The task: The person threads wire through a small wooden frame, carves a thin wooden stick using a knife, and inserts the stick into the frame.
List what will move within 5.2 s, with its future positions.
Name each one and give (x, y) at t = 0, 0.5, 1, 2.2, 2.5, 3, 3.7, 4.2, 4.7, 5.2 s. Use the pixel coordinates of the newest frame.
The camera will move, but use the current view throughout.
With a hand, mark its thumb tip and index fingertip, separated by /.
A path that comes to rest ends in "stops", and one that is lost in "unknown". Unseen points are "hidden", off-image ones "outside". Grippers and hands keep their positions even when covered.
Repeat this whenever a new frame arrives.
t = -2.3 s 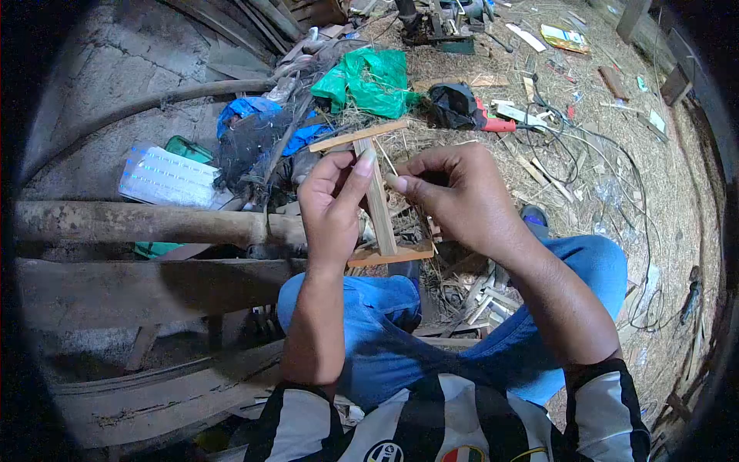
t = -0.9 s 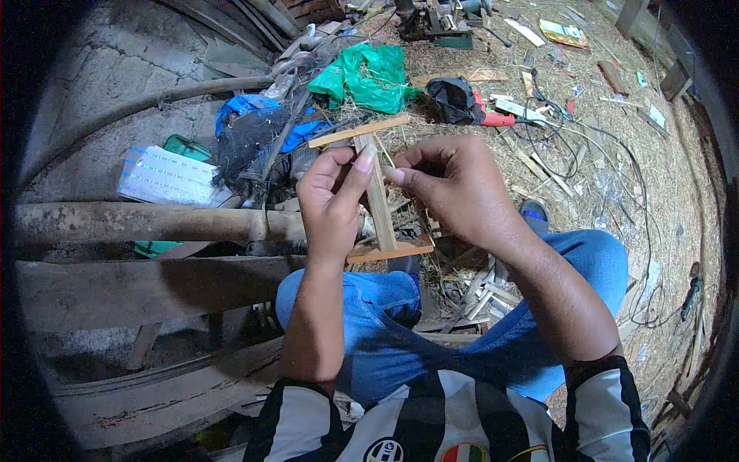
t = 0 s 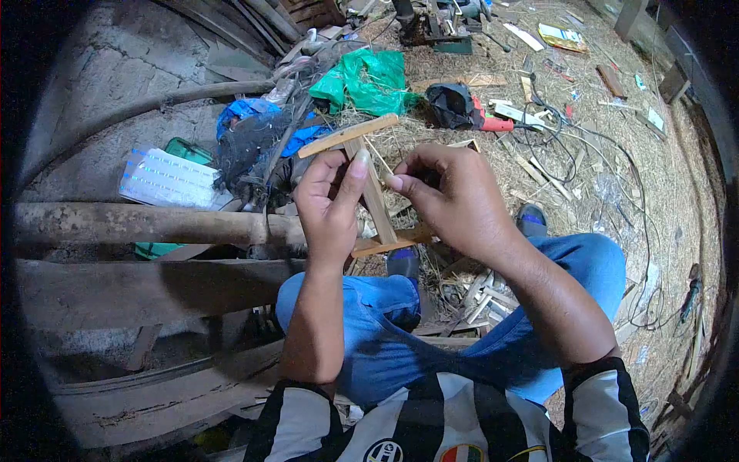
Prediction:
small H-shaped wooden frame: (371, 192) (370, 188) (369, 184) (348, 190) (348, 190) (340, 197) (286, 277) (280, 319) (277, 323) (274, 324)
thin wooden stick: (380, 161) (380, 163) (378, 162) (366, 173) (364, 178) (364, 184) (310, 274) (301, 308) (286, 312) (280, 316)
left hand: (360, 158)/(360, 156) (363, 167)/(359, 162) (363, 168)/(362, 160) (343, 176)/(334, 162) (337, 167)/(332, 158) (329, 171)/(324, 160) (284, 278)/(271, 266) (279, 315)/(266, 306) (286, 316)/(267, 301) (296, 316)/(279, 309)
right hand: (399, 182)/(408, 177) (397, 186)/(406, 184) (393, 183)/(403, 178) (387, 200)/(391, 193) (386, 208)/(388, 199) (385, 216)/(381, 208) (330, 289)/(322, 284) (320, 322)/(312, 316) (320, 332)/(305, 315) (331, 338)/(315, 322)

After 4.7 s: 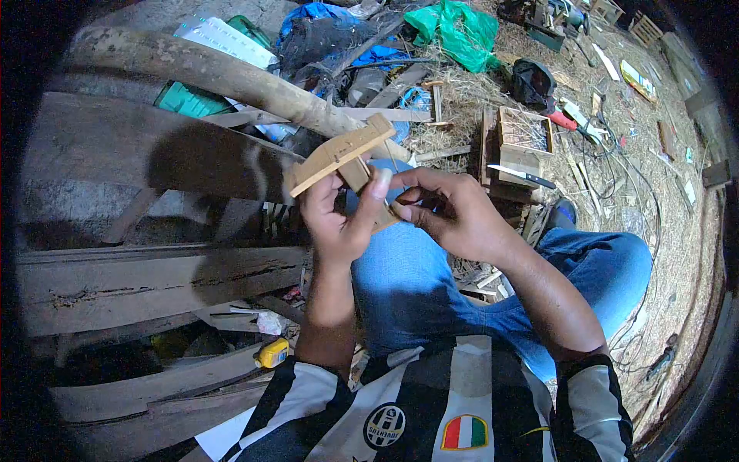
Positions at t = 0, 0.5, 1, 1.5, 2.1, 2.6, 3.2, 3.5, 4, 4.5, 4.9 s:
small H-shaped wooden frame: (363, 185) (355, 187) (354, 187) (355, 188) (355, 188) (360, 187) (359, 187) (356, 186) (357, 187) (360, 192) (366, 216)
left hand: (379, 179)/(361, 155) (387, 185)/(371, 170) (384, 187)/(366, 172) (381, 182)/(360, 170) (383, 185)/(363, 172) (392, 195)/(369, 172) (390, 196)/(365, 170) (387, 203)/(361, 170) (388, 197)/(362, 170) (385, 213)/(342, 182) (398, 248)/(372, 234)
right hand: (406, 213)/(394, 189) (415, 226)/(406, 200) (421, 226)/(412, 202) (419, 232)/(404, 209) (419, 227)/(410, 203) (423, 223)/(418, 201) (421, 221)/(419, 206) (409, 196)/(406, 148) (373, 167)/(356, 145) (378, 170)/(362, 148) (381, 201)/(368, 175)

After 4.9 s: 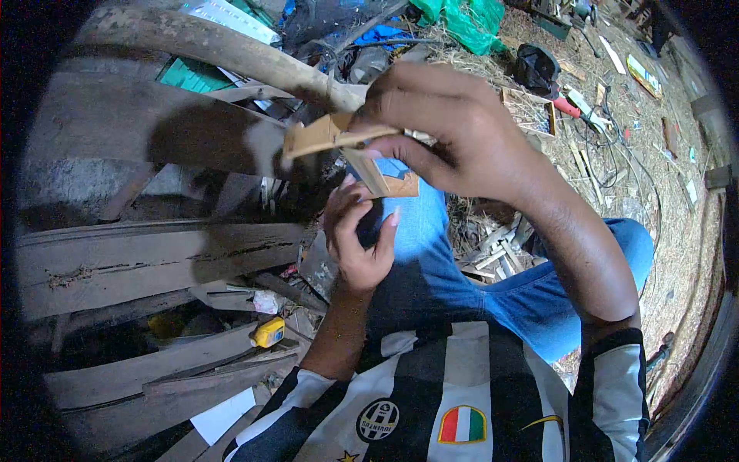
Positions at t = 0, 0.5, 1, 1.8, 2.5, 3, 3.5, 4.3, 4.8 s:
small H-shaped wooden frame: (364, 169) (367, 166) (351, 157) (340, 158) (341, 158) (343, 158) (349, 158) stops
black-handled knife: (533, 136) (533, 136) (521, 153) (472, 91) (458, 94) (364, 89) (319, 121) (331, 131) (320, 124)
left hand: (397, 215)/(370, 198) (380, 191)/(360, 170) (376, 186)/(355, 158) (375, 187)/(350, 162) (376, 183)/(351, 161) (375, 182)/(352, 164) (377, 187)/(355, 164) (376, 186)/(358, 174) (376, 184)/(359, 173)
right hand: (380, 154)/(367, 126) (482, 75)/(483, 51) (534, 165)/(528, 151) (486, 113)/(472, 101) (457, 122)/(456, 110) (428, 100)/(371, 78) (398, 124)/(349, 113) (413, 128)/(409, 122) (411, 126)/(405, 113)

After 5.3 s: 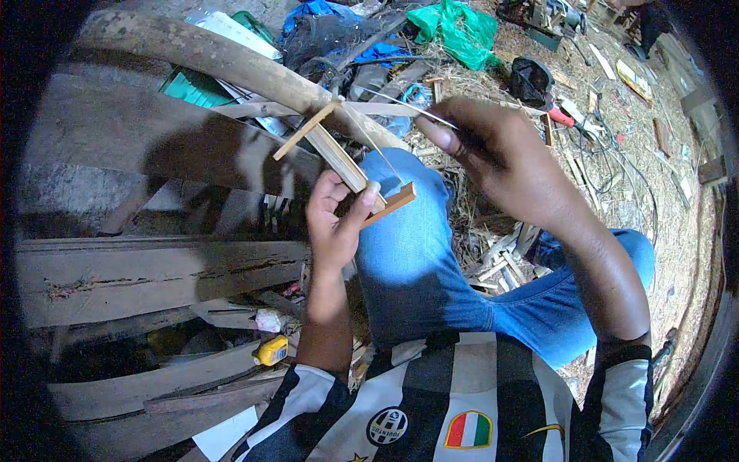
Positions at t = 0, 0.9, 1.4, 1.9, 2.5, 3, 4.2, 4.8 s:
small H-shaped wooden frame: (341, 164) (369, 154) (380, 162) (387, 160) (387, 164) (382, 160) (489, 73) (498, 106)
black-handled knife: (430, 117) (456, 115) (411, 138) (418, 148) (423, 161) (442, 155) (657, 102) (565, 153)
left hand: (375, 190)/(361, 175) (400, 185)/(389, 163) (400, 204)/(394, 179) (405, 200)/(400, 179) (406, 201)/(396, 192) (410, 196)/(400, 183) (505, 102)/(501, 85) (511, 124)/(506, 118)
right hand: (435, 137)/(430, 119) (402, 157)/(417, 158) (416, 181)/(413, 157) (421, 190)/(418, 166) (422, 195)/(420, 174) (430, 187)/(421, 160) (525, 116)/(539, 104) (528, 166)/(526, 158)

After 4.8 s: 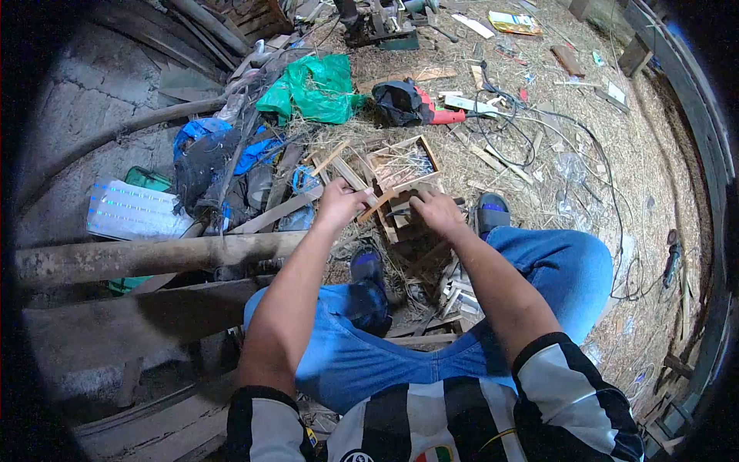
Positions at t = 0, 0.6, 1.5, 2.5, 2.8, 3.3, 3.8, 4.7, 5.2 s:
small H-shaped wooden frame: (351, 179) (351, 179) (345, 180) (318, 169) (307, 175) (312, 198) (329, 198) stops
thin wooden stick: hidden hidden hidden (376, 126) (361, 103) (335, 149) (338, 164) stops
left hand: (371, 190)/(366, 185) (369, 191)/(364, 186) (358, 195)/(353, 185) (336, 178)/(332, 167) (325, 189)/(315, 165) (294, 184)/(316, 174) (318, 183)/(330, 181) (322, 184)/(335, 178) (326, 187)/(336, 171)
right hand: (421, 208)/(415, 201) (418, 201)/(415, 195) (377, 169)/(374, 164) (373, 121)/(381, 124) (361, 110)/(367, 108) (337, 160)/(345, 161) (341, 172)/(353, 169) stops

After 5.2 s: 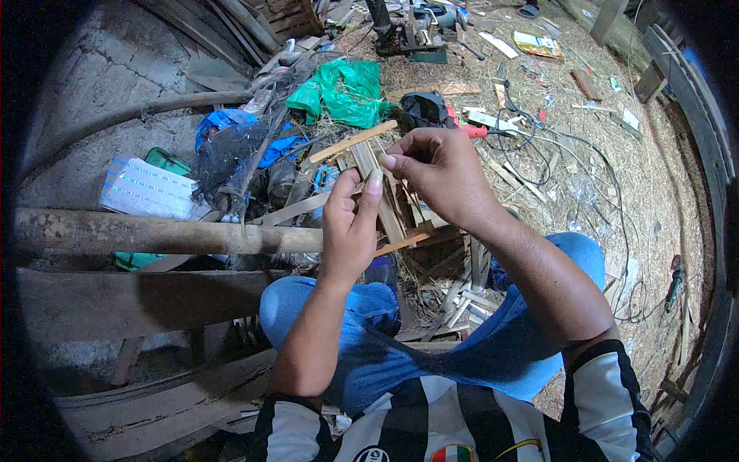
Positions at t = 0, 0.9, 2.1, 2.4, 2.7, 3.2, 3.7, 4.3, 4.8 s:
small H-shaped wooden frame: (378, 194) (377, 189) (297, 357) (305, 357) (301, 359) (301, 355) stops
thin wooden stick: (385, 156) (379, 149) (291, 338) (302, 336) (302, 334) stops
left hand: (376, 178)/(383, 165) (374, 175)/(382, 164) (253, 343)/(254, 335) (266, 337)/(264, 334) (277, 330)/(272, 324) (277, 328)/(275, 316) stops
right hand: (389, 161)/(396, 161) (386, 157)/(389, 154) (309, 353)/(308, 348) (315, 348)/(318, 341) (314, 345)/(323, 341) (314, 346)/(320, 342) (312, 344)/(318, 341) stops

